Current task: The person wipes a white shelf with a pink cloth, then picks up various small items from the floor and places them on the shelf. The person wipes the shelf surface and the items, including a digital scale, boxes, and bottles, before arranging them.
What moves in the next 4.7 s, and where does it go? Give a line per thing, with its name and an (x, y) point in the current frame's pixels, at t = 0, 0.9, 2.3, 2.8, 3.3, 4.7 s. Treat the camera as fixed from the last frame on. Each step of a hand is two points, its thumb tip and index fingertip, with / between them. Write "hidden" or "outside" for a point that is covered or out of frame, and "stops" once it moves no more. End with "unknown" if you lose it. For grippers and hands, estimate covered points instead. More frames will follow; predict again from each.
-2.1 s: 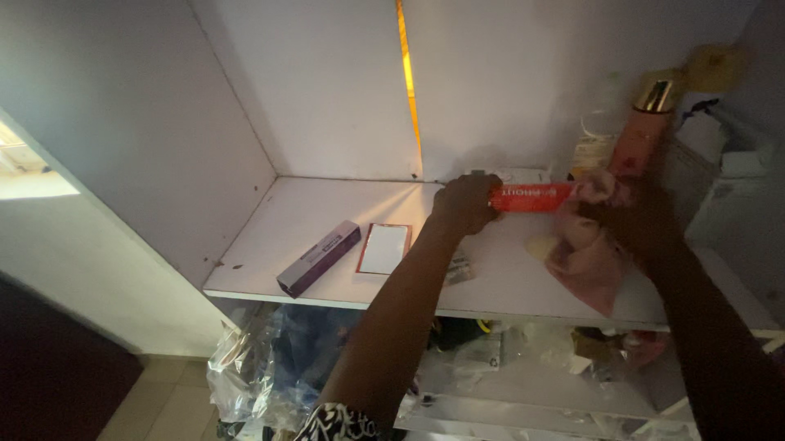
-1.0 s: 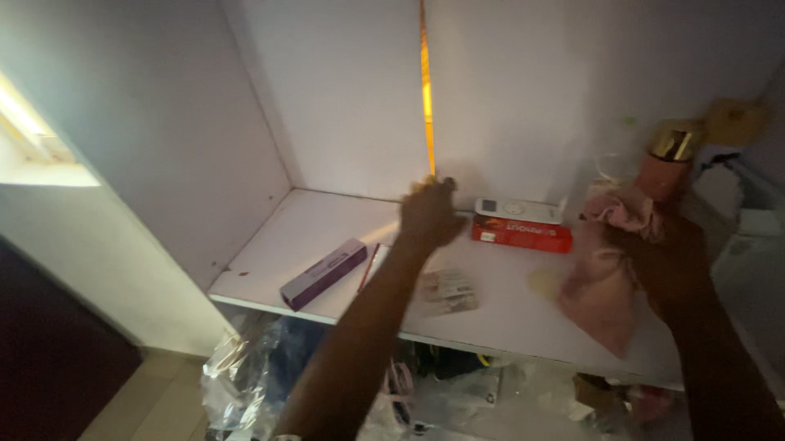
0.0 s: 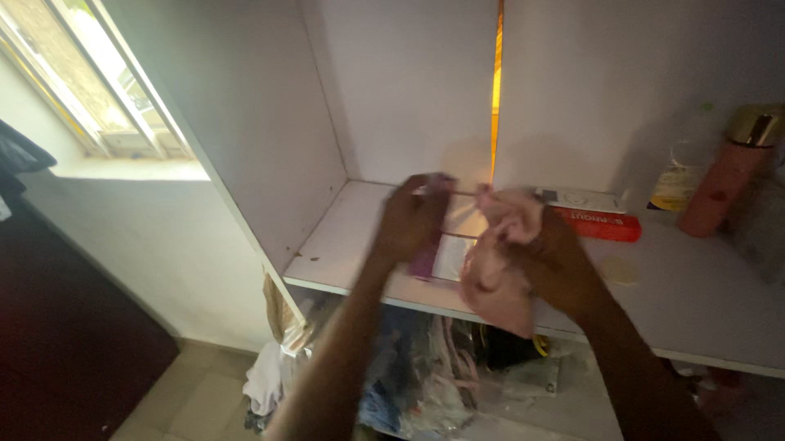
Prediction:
pink cloth: (500, 257) (511, 215) (573, 258) (661, 278) (700, 290) (691, 301)
long purple box: (432, 227) (497, 179) (552, 194) (597, 215) (665, 218) (694, 246)
left hand: (441, 182)/(444, 184) (497, 168)/(493, 161) (558, 195)/(546, 170) (589, 194)/(556, 166) (651, 232)/(614, 204) (651, 257)/(647, 239)
right hand: (491, 245)/(485, 210) (496, 230)/(509, 180) (561, 236)/(566, 190) (638, 236)/(627, 218) (717, 242)/(718, 234) (694, 289)/(700, 246)

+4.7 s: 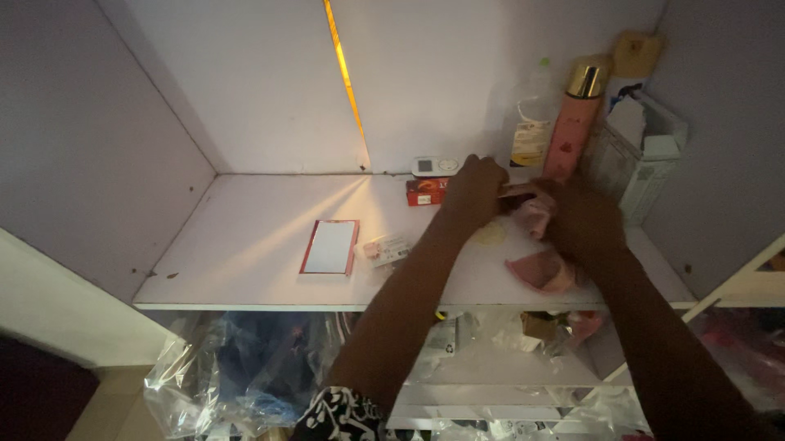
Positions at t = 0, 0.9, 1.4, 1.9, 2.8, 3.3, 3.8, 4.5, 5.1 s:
pink cloth: (537, 239) (528, 225) (530, 254) (495, 253) (484, 209) (523, 216) (570, 219) (565, 233) (418, 228)
long red box: (435, 191) (435, 191) (442, 211) (429, 192) stops
long purple box: (518, 192) (502, 189) (511, 209) stops
small clear plastic case: (386, 251) (386, 251) (386, 251) (407, 253) (457, 213) (482, 212) (512, 204) (558, 192) (533, 202)
left hand: (503, 203)/(498, 187) (501, 189)/(502, 182) (441, 219)/(437, 206) (406, 280)/(415, 229) (459, 242)/(458, 193) (488, 234)/(489, 196) (559, 223)/(558, 194) (550, 207)/(549, 189) (388, 242)/(371, 218)
right hand: (539, 227)/(538, 186) (526, 200)/(533, 185) (519, 234)/(515, 202) (498, 246)/(493, 221) (484, 187)/(483, 172) (530, 186)/(531, 164) (580, 212)/(584, 183) (575, 223)/(584, 190) (413, 229)/(413, 211)

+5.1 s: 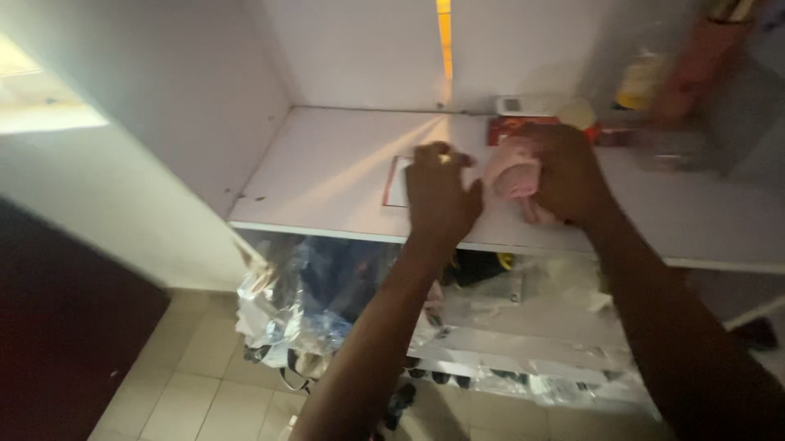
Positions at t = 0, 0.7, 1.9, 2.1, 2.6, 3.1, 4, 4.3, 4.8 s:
pink cloth: (515, 175) (540, 193) (531, 190) (448, 219) (300, 344) outside outside outside outside
flat red-edged white pack: (400, 181) (521, 173) (593, 155) (593, 155) hidden hidden hidden hidden hidden
left hand: (479, 187)/(464, 160) (516, 199)/(524, 175) (466, 201)/(464, 160) (378, 235)/(372, 203) (224, 379)/(217, 360) outside outside outside outside
right hand: (511, 175)/(512, 156) (548, 202)/(547, 179) (508, 209)/(508, 173) (414, 250)/(405, 213) (275, 385)/(250, 346) outside outside outside outside

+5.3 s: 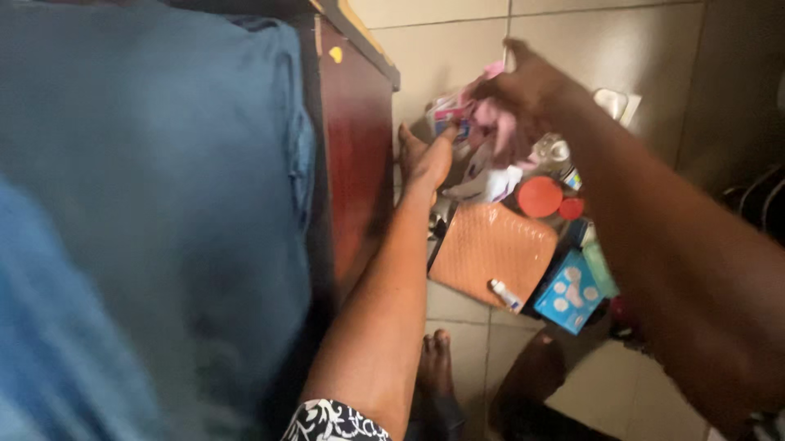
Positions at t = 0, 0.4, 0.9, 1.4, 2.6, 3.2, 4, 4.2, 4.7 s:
pink cloth: (494, 123) (489, 149) (483, 152) (556, 184) (603, 220) (578, 237) (608, 299) (719, 415) hidden
small blue and pink pack: (450, 120) (445, 119) (445, 102) (532, 114) (578, 129) (584, 136) outside hidden hidden
clear floss pick box with red label: (454, 110) (460, 109) (460, 94) (534, 110) (572, 151) (580, 157) (763, 225) outside hidden
pink floss pick box: hidden hidden hidden (520, 67) (551, 174) (560, 184) (674, 273) outside hidden
left hand: (457, 123)/(400, 120) (453, 137)/(435, 126) (441, 119)/(435, 107) (515, 124)/(485, 80) (574, 104)/(569, 121) (567, 113)/(571, 124) (779, 185)/(680, 128) outside unknown
right hand: (474, 87)/(511, 37) (465, 114)/(499, 108) (455, 101)/(511, 70) (537, 137)/(559, 86) (578, 192)/(568, 187) (568, 198)/(562, 169) (656, 242)/(668, 196) outside unknown

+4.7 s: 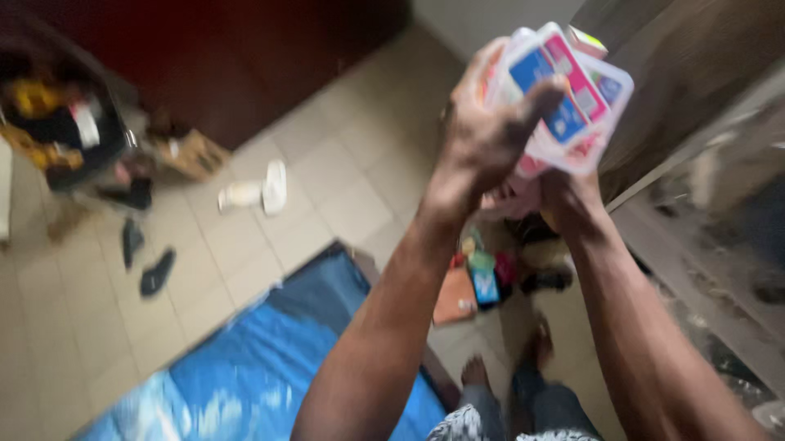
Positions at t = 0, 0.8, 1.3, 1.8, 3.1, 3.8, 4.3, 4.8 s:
pink cloth: (515, 196) outside outside outside outside outside outside outside
small blue and pink pack: (558, 88) hidden hidden hidden outside outside outside hidden
clear floss pick box with red label: (572, 108) outside outside outside outside outside outside outside
pink floss pick box: (535, 162) hidden outside outside outside outside stops
slim white carton: (587, 43) hidden hidden hidden hidden outside stops
left hand: (571, 84)/(514, 43) outside outside outside outside outside outside outside
right hand: (549, 109)/(535, 91) outside outside outside outside outside outside outside

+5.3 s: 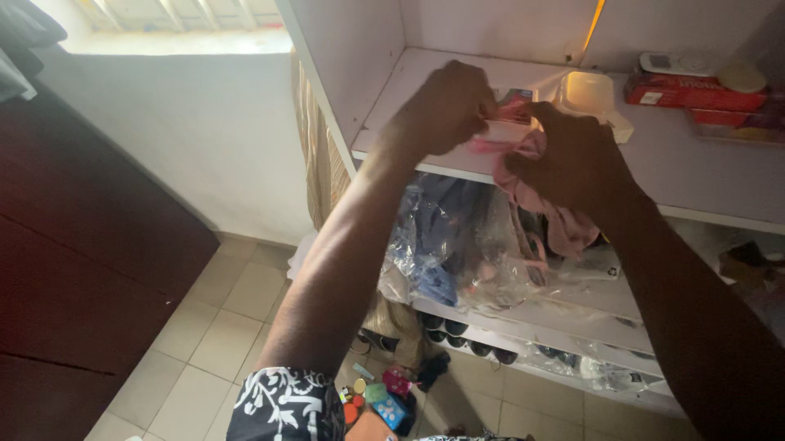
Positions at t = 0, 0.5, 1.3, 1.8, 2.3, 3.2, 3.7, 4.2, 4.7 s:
pink cloth: (546, 202) (540, 205) (543, 202) (591, 90) (549, 135) (660, 246) (686, 293) (732, 257) outside
clear floss pick box with red label: (505, 113) (496, 112) (507, 97) (509, 94) (517, 130) (637, 186) (658, 197) (683, 202) (753, 204)
left hand: (483, 126)/(488, 114) (453, 99)/(472, 94) (486, 111)/(460, 66) (492, 102)/(485, 72) (525, 135)/(537, 108) (620, 223)/(597, 191) (658, 208)/(635, 175) (683, 209)/(704, 199) (770, 193)/(743, 160)
right hand: (508, 161)/(522, 113) (503, 168)/(518, 114) (530, 150)/(546, 101) (635, 30)/(655, 4) (534, 145)/(544, 102) (653, 226)/(710, 208) (689, 277)/(720, 246) (710, 272)/(755, 221) outside

